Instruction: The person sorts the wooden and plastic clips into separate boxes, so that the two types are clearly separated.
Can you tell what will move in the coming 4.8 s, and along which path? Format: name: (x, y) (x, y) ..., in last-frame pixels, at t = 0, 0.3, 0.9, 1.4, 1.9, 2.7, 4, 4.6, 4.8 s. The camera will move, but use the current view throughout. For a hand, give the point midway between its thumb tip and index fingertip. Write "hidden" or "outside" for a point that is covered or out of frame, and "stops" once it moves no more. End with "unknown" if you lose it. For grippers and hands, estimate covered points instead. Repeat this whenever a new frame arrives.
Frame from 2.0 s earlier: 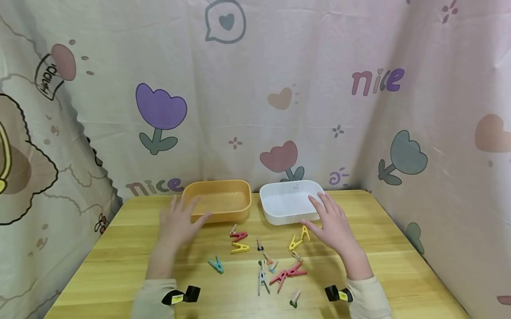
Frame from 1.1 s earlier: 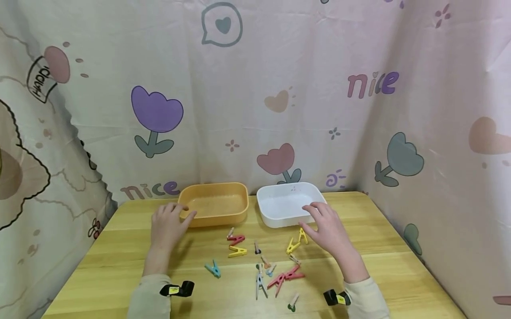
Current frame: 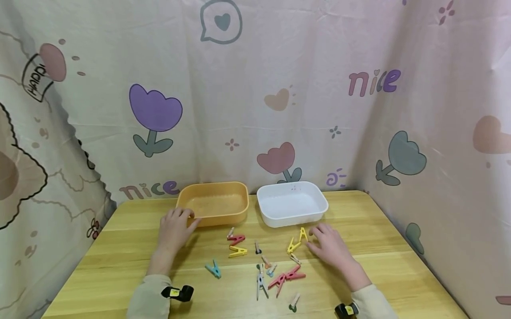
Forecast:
yellow plastic clothespin: (303, 233) (303, 233) (303, 233) (303, 233) (302, 236) (303, 229) (277, 218) (266, 214) (261, 213)
right hand: (304, 242) (306, 244) (306, 245) (305, 245) (308, 244) (310, 236) (282, 222) (270, 216) (266, 213)

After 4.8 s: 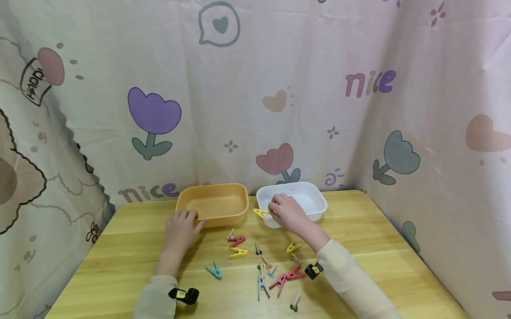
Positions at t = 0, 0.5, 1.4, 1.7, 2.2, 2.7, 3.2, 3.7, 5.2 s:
yellow plastic clothespin: (261, 214) (253, 207) (237, 190) (235, 186) (232, 185) (232, 187) (233, 200) stops
right hand: (266, 214) (258, 207) (239, 194) (236, 190) (233, 189) (233, 188) (233, 188) (234, 189) (273, 218)

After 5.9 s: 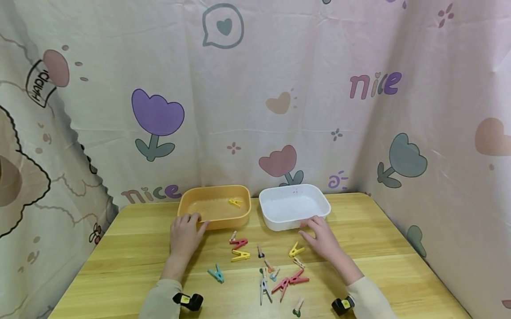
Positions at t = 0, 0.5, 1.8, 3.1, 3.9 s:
yellow plastic clothespin: (295, 251) (295, 251) (295, 249) (296, 235) (279, 229)
right hand: (296, 233) (300, 244) (301, 253) (302, 241) (284, 232)

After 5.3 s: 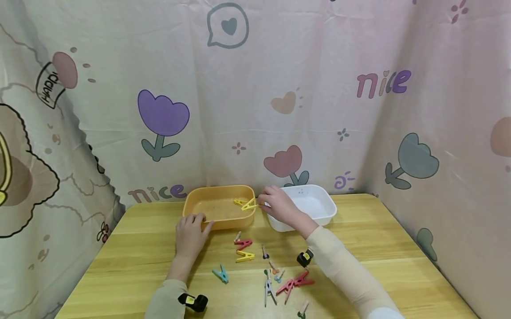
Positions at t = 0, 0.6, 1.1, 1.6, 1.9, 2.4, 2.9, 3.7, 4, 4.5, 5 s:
yellow plastic clothespin: (249, 205) (237, 195) (231, 189) (230, 187) (228, 189) (227, 203) stops
right hand: (254, 207) (241, 197) (234, 193) (232, 192) (229, 192) (227, 192) (229, 192) (235, 211) (238, 219) (240, 237) (244, 246)

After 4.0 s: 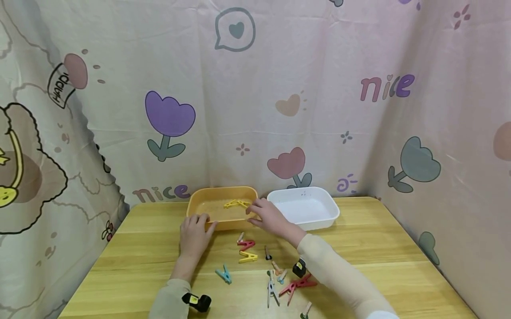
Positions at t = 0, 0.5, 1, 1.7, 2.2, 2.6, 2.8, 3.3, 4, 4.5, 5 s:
red plastic clothespin: (247, 245) (247, 245) (247, 245) (247, 245) (248, 240) (248, 233) (247, 229) (243, 216) (237, 201) (235, 198) (235, 195)
right hand: (241, 220) (243, 237) (247, 246) (249, 246) (249, 240) (248, 232) (248, 228) (244, 216) (238, 202) (235, 198) (235, 196)

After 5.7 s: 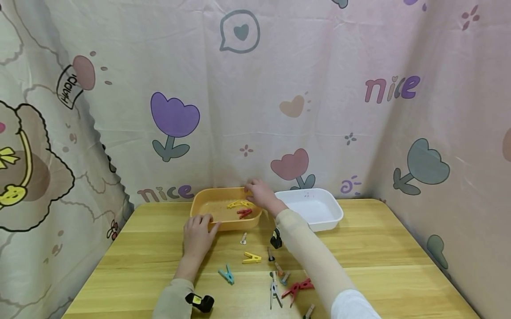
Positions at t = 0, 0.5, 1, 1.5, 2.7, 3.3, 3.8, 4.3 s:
right hand: (240, 196) (242, 196) (245, 204) (247, 215) (253, 256) (255, 265) (254, 264) (255, 254)

